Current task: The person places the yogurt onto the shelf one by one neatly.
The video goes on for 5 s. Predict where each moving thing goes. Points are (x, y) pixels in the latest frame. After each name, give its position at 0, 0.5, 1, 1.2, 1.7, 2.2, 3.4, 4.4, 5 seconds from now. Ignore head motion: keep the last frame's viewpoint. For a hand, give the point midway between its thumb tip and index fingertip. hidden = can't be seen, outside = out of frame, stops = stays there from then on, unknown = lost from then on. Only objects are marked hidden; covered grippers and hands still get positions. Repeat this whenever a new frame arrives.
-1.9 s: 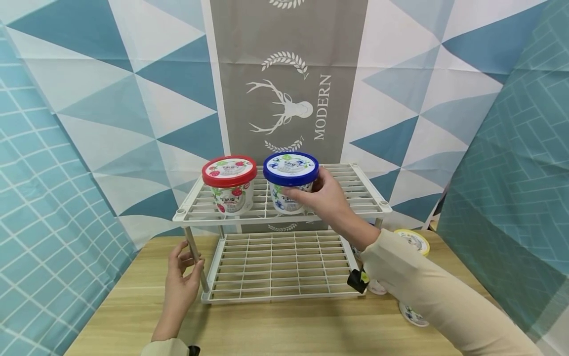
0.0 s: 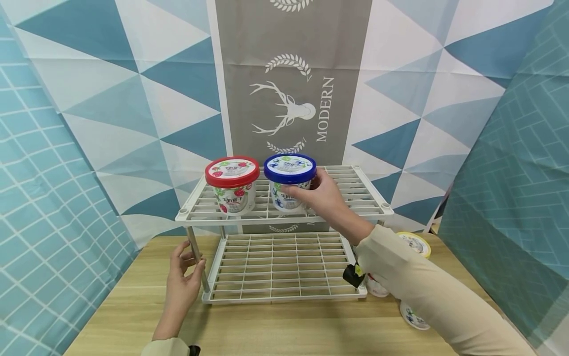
right hand: (286, 178) (284, 179) (283, 179) (283, 179) (283, 180) (285, 180) (290, 180) (317, 181) (328, 179)

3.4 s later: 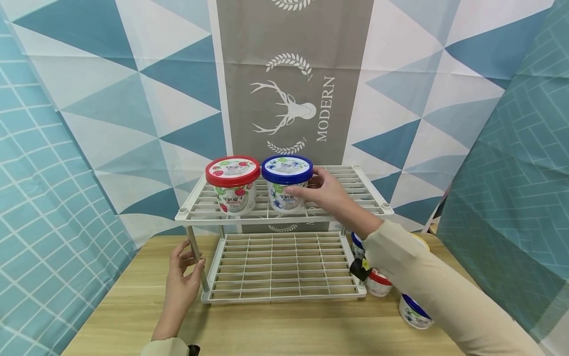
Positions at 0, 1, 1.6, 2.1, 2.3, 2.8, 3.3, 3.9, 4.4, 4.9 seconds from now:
right hand: (291, 179) (317, 180) (329, 179) (345, 180) (349, 181) (359, 181) (372, 181) (387, 189) (408, 207) (427, 231)

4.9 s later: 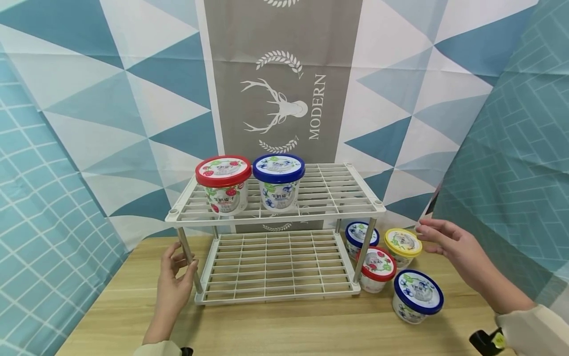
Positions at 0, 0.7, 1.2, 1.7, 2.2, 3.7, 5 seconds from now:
right hand: (419, 228) (437, 258) (437, 269) (437, 281) (436, 291) (426, 303) (418, 300)

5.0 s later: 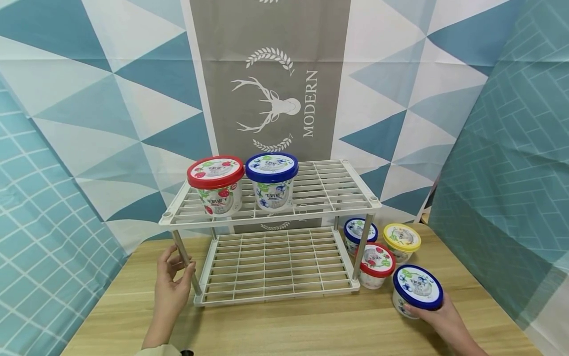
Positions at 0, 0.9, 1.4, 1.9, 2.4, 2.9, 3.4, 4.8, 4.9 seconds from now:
blue-lidded yogurt tub: (415, 292) (416, 292) (421, 287) (422, 280) (418, 276) (416, 273) (413, 271) (408, 255) (408, 254)
right hand: (418, 296) (418, 293) (423, 288) (426, 281) (422, 277) (420, 274) (417, 270) (405, 247) (408, 246)

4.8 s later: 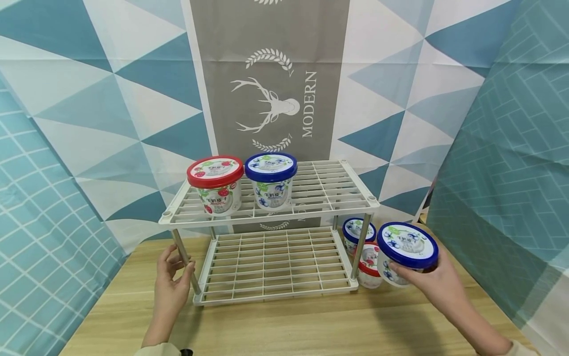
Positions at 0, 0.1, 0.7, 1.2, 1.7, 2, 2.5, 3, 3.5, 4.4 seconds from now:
blue-lidded yogurt tub: (405, 254) (406, 253) (405, 244) (404, 233) (403, 221) (400, 215) (390, 207) (379, 201) (366, 192) (344, 182)
right hand: (402, 246) (405, 245) (407, 242) (407, 230) (405, 217) (402, 210) (389, 201) (378, 193) (364, 184) (345, 175)

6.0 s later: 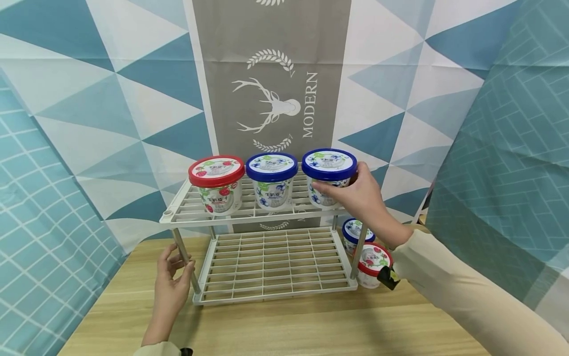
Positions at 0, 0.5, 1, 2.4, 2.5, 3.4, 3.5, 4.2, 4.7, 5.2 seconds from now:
right hand: (328, 172) (326, 172) (324, 172) (324, 172) (324, 172) (321, 171) (321, 172) (333, 177) (350, 174) (370, 179)

